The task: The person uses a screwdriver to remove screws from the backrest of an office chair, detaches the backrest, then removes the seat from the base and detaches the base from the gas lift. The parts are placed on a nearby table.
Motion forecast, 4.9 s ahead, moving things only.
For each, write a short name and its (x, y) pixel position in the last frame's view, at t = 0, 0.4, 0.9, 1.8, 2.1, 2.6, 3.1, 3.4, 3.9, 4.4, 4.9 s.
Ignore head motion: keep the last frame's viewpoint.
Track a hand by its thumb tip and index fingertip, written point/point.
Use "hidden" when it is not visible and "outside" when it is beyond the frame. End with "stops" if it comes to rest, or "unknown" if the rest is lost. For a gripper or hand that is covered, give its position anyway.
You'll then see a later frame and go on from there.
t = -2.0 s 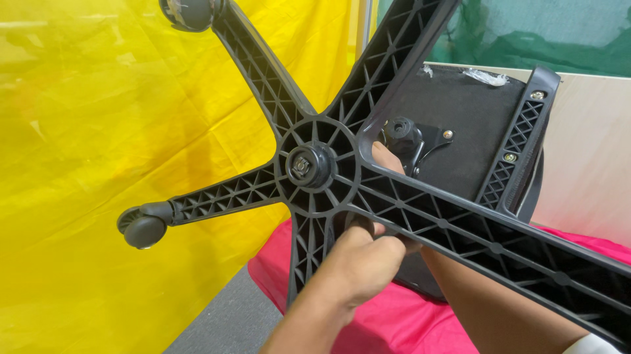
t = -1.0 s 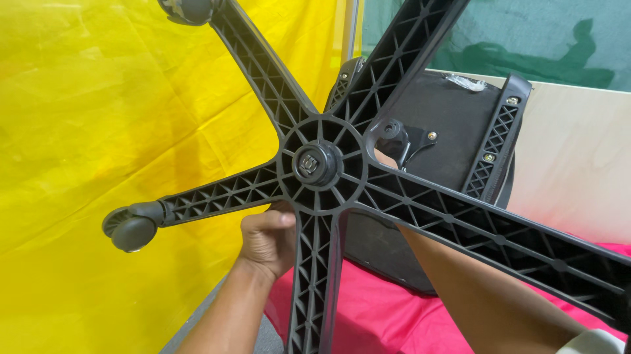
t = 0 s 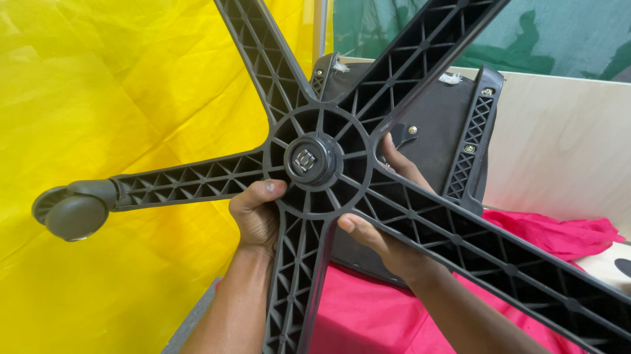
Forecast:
black five-star chair base with gas lift: (317, 162) (342, 37) (359, 10) outside outside (350, 47) stops
left hand: (276, 185)/(300, 162) (289, 50)/(328, 43) outside/(360, 7) outside (301, 8)/(325, 17) (343, 151)/(342, 149) (356, 183)/(337, 151) (357, 187)/(335, 147) stops
right hand: (342, 215)/(388, 137) (373, 98)/(375, 82) (381, 23)/(381, 11) outside/(378, 3) outside/(379, 4) (353, 118)/(372, 115) (355, 209)/(371, 197) (356, 209)/(371, 193) (356, 204)/(367, 191) (357, 205)/(367, 188) (363, 215)/(367, 196)

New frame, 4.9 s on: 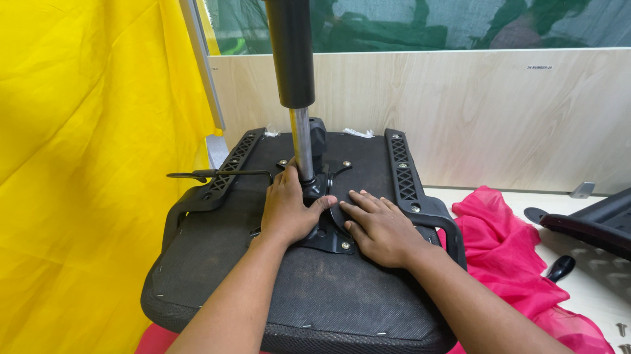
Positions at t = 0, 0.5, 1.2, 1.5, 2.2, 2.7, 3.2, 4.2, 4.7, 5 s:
black-handled screwdriver: hidden hidden hidden hidden outside outside (558, 348) outside (620, 294) (608, 285)
pink cloth: (503, 270) (503, 270) (503, 270) (503, 270) (503, 270) outside (538, 315) (519, 322) (513, 330) (513, 330)
left hand: (334, 200)/(296, 159) (332, 201)/(294, 160) (338, 201)/(294, 152) (340, 199)/(292, 151) (452, 215)/(449, 212) (572, 287)/(564, 274) (560, 321)/(535, 312) (512, 314)/(492, 282) (538, 291)/(535, 280) (527, 256)/(526, 245)
right hand: (349, 225)/(344, 202) (350, 231)/(346, 208) (356, 231)/(352, 208) (360, 233)/(361, 215) (476, 251)/(473, 237) (544, 342)/(548, 332) (534, 353)/(550, 333) outside outside outside/(628, 310)

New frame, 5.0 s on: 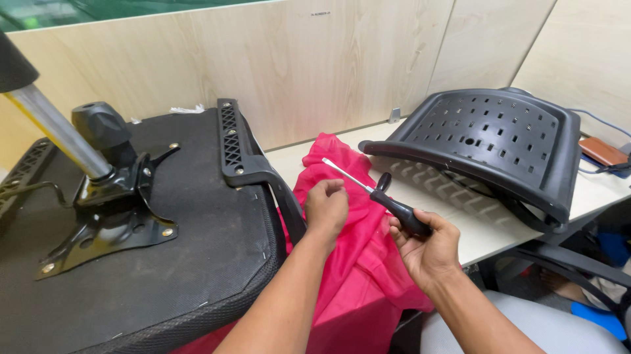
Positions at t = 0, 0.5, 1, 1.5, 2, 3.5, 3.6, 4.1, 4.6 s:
black-handled screwdriver: (383, 199) (323, 197) (245, 209) (201, 159) (147, 119) (129, 115) (109, 114) (132, 113) (107, 115)
left hand: (340, 193)/(341, 184) (241, 197)/(240, 190) (183, 225)/(184, 214) (202, 178)/(204, 166) (219, 182)/(223, 179) stops
right hand: (420, 212)/(408, 211) (374, 198)/(368, 200) (307, 174)/(307, 179) (254, 127)/(264, 127) (208, 97)/(226, 94) (175, 75)/(168, 49) (158, 75)/(151, 44) (165, 73)/(171, 40) (168, 70)/(145, 40)

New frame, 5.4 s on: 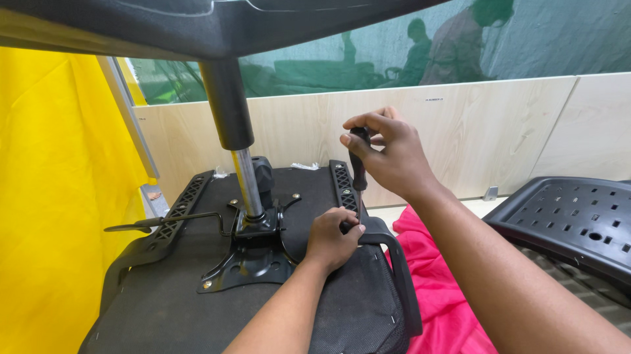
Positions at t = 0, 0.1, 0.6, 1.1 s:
right hand: (350, 140)/(349, 126) (360, 131)/(350, 119) (358, 128)/(346, 123) (354, 133)/(345, 123)

